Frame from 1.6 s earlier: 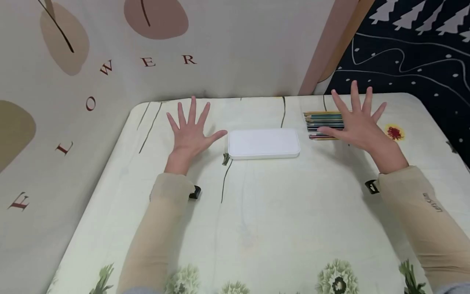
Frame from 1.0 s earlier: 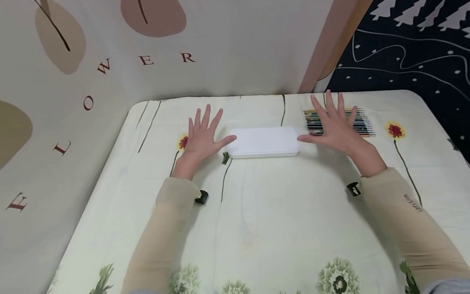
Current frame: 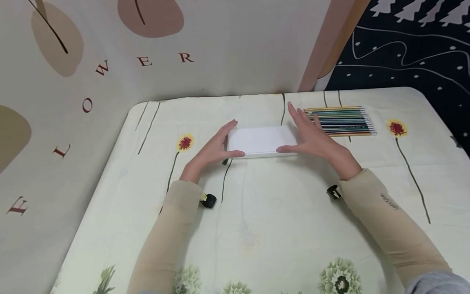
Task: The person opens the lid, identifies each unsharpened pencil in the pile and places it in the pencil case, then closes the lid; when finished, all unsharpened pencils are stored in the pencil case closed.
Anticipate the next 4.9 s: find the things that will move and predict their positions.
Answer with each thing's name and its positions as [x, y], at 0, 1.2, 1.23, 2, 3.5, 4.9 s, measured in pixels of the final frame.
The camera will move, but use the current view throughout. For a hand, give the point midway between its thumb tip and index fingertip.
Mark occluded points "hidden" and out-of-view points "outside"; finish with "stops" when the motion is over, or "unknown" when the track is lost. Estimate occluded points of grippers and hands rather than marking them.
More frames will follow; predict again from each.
white pencil case: [263, 141] [264, 142] [264, 142] [264, 141] [263, 132] [263, 129]
right hand: [277, 125] [280, 140] [280, 140] [282, 135] [286, 100] [303, 91]

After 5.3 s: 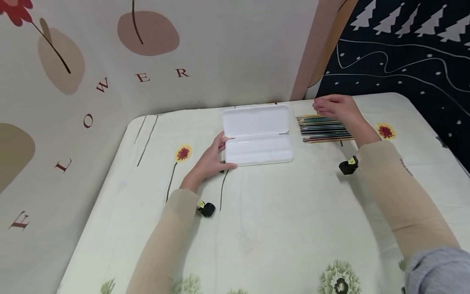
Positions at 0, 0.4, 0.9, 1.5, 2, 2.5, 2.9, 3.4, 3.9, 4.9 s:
right hand: [310, 99] [323, 100] [335, 104] [350, 110] [358, 116] [362, 122] [360, 128] [356, 133] stops

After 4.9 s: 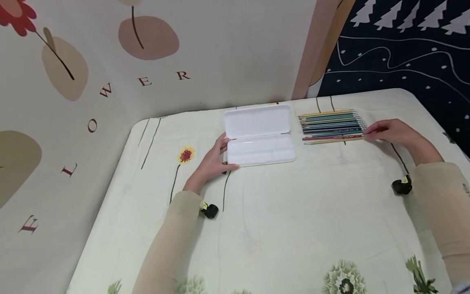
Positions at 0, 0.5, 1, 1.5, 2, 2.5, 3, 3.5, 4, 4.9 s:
red striped pencil: [333, 137] [334, 137] [336, 132] [339, 126] [332, 125] [320, 128] [303, 133] [289, 138] [275, 142] [262, 146]

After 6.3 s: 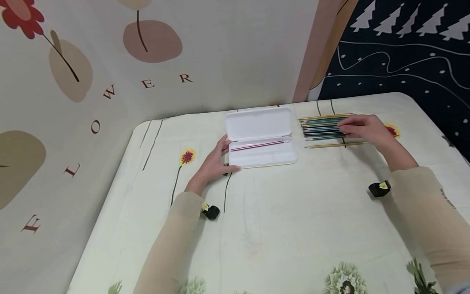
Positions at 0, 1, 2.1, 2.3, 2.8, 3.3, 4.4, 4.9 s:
dark striped pencil: [334, 135] [334, 135] [334, 135] [334, 135] [334, 135] [333, 133] [314, 131] [298, 137]
right hand: [331, 126] [363, 126] [360, 132] [360, 133] [360, 134] [360, 127] [342, 119] [320, 123]

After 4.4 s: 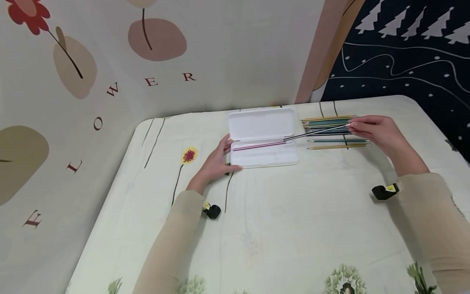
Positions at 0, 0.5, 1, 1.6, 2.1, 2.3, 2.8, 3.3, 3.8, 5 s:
dark striped pencil: [317, 132] [300, 137] [283, 139] [268, 140] [265, 140] stops
right hand: [345, 121] [323, 124] [305, 127] [291, 128] [287, 130] [288, 132] [288, 138] [293, 134] [309, 129] [353, 124]

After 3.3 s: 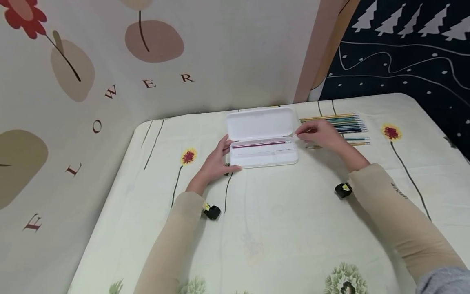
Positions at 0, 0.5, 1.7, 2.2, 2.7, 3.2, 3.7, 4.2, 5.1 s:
right hand: [291, 134] [307, 128] [352, 123] [362, 126] [360, 130] [360, 130] [359, 132] [360, 133] [364, 119]

